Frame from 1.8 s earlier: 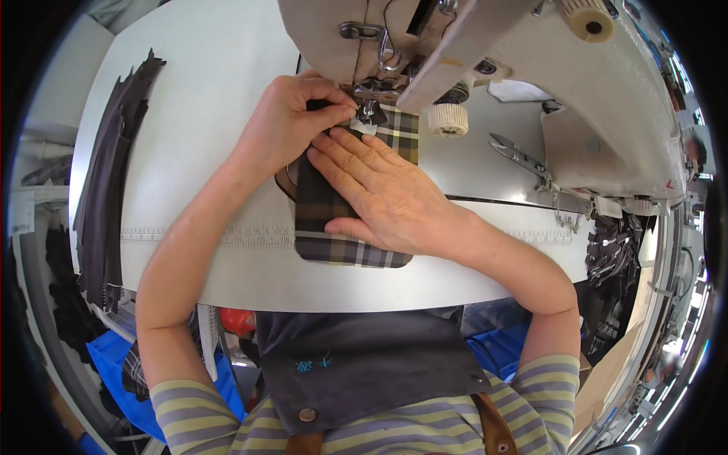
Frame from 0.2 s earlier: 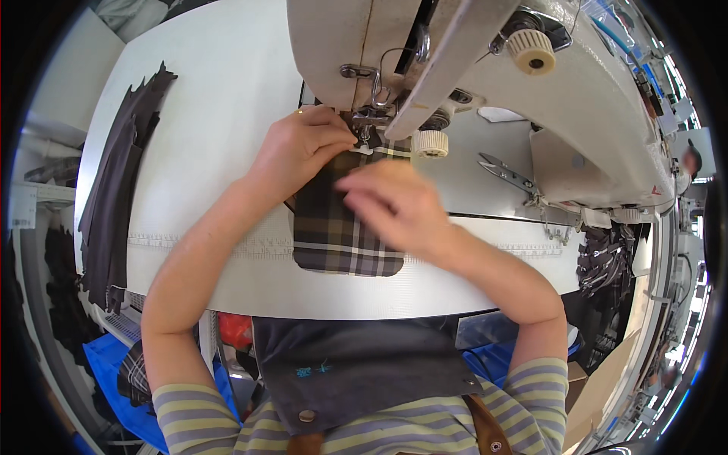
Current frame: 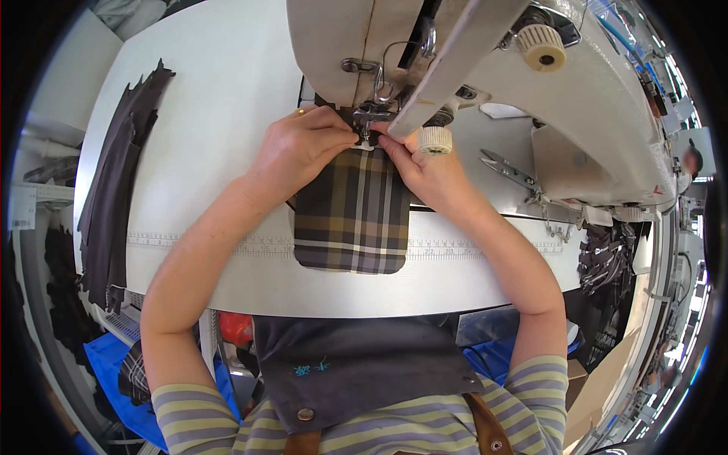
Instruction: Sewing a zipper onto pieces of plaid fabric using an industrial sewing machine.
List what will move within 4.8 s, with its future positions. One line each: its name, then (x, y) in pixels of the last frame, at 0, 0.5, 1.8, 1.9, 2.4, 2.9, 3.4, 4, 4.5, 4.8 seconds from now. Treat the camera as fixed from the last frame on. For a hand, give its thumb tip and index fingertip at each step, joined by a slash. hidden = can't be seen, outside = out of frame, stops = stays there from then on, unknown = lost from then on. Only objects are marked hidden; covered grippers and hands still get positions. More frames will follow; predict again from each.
left hand: (343, 145)/(351, 137) (330, 145)/(350, 140) (323, 134)/(344, 129) stops
right hand: (386, 139)/(380, 124) (386, 161)/(366, 144) (440, 179)/(432, 151) (569, 193)/(585, 170) (685, 191)/(681, 190) (682, 172)/(676, 173) (680, 177)/(674, 172) (679, 182)/(673, 178) (670, 202)/(664, 188) (672, 209)/(665, 196)

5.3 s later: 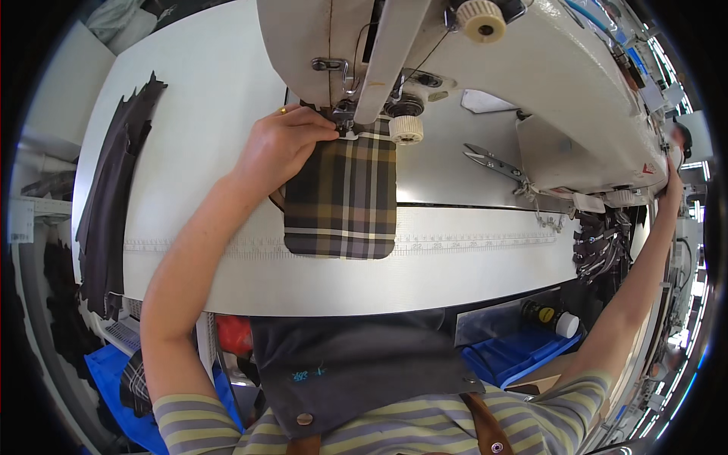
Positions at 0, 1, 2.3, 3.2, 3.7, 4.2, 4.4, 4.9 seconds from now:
plaid fabric piece with zipper: (341, 184) (340, 189) (338, 187) (340, 180) (331, 158) (230, 180) (255, 237) (356, 238)
left hand: (311, 139)/(330, 134) (307, 142)/(325, 138) (311, 142)/(327, 139) (295, 140)/(317, 133) (330, 11)/(320, 9) (157, 270)/(164, 254) (269, 423)/(287, 400) (333, 325)/(345, 276)
right hand: (664, 152)/(658, 155) (665, 156)/(656, 154) (666, 133)/(669, 128) (525, 196)/(531, 172) (374, 168)/(380, 150) (357, 196)/(351, 164) (362, 207)/(365, 160) (397, 170)/(409, 135)

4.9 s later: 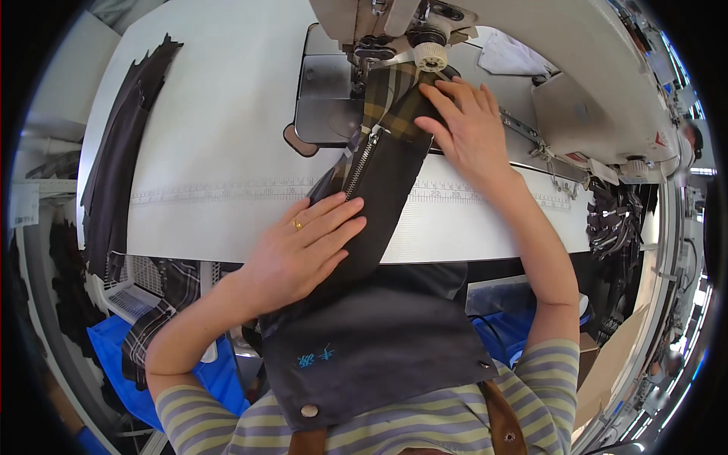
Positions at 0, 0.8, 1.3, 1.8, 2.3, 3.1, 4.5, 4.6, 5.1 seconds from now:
plaid fabric piece with zipper: (373, 188) (276, 185) (277, 181) (291, 184) (296, 190) (307, 200) (315, 207) (308, 208) (310, 199)
left hand: (345, 276)/(361, 222) (213, 199)/(226, 191) (220, 199)/(233, 185) (267, 204)/(270, 175) (336, 147)/(331, 141) (336, 159)/(335, 151) (324, 158)/(333, 140) (324, 157)/(329, 138) (329, 147)/(330, 137)
right hand: (418, 121)/(430, 88) (402, 99)/(393, 84) (402, 87)/(396, 79) (396, 85)/(389, 76) (402, 126)/(406, 111) (370, 144)/(372, 141) (360, 131)/(354, 129) (359, 134)/(353, 127) (352, 128)/(353, 121)

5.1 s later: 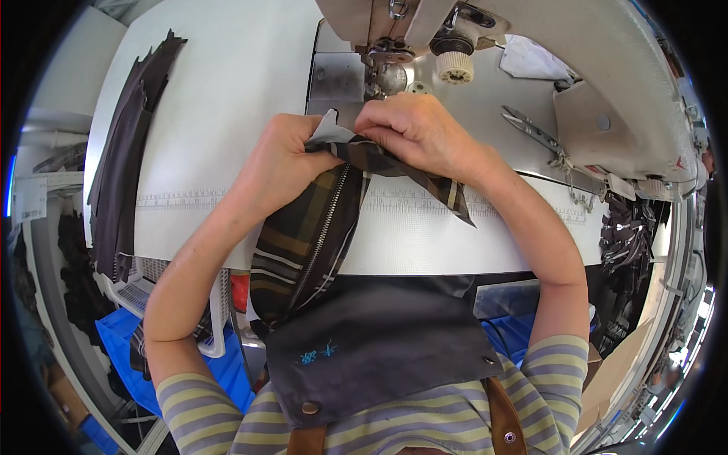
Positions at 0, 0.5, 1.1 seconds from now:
plaid fabric piece with zipper: (321, 205) (329, 192) (337, 193)
left hand: (340, 154)/(342, 142) (342, 128)/(342, 154) (347, 141)/(350, 154)
right hand: (366, 135)/(366, 127) (499, 90)/(447, 97) (455, 88)/(446, 85)

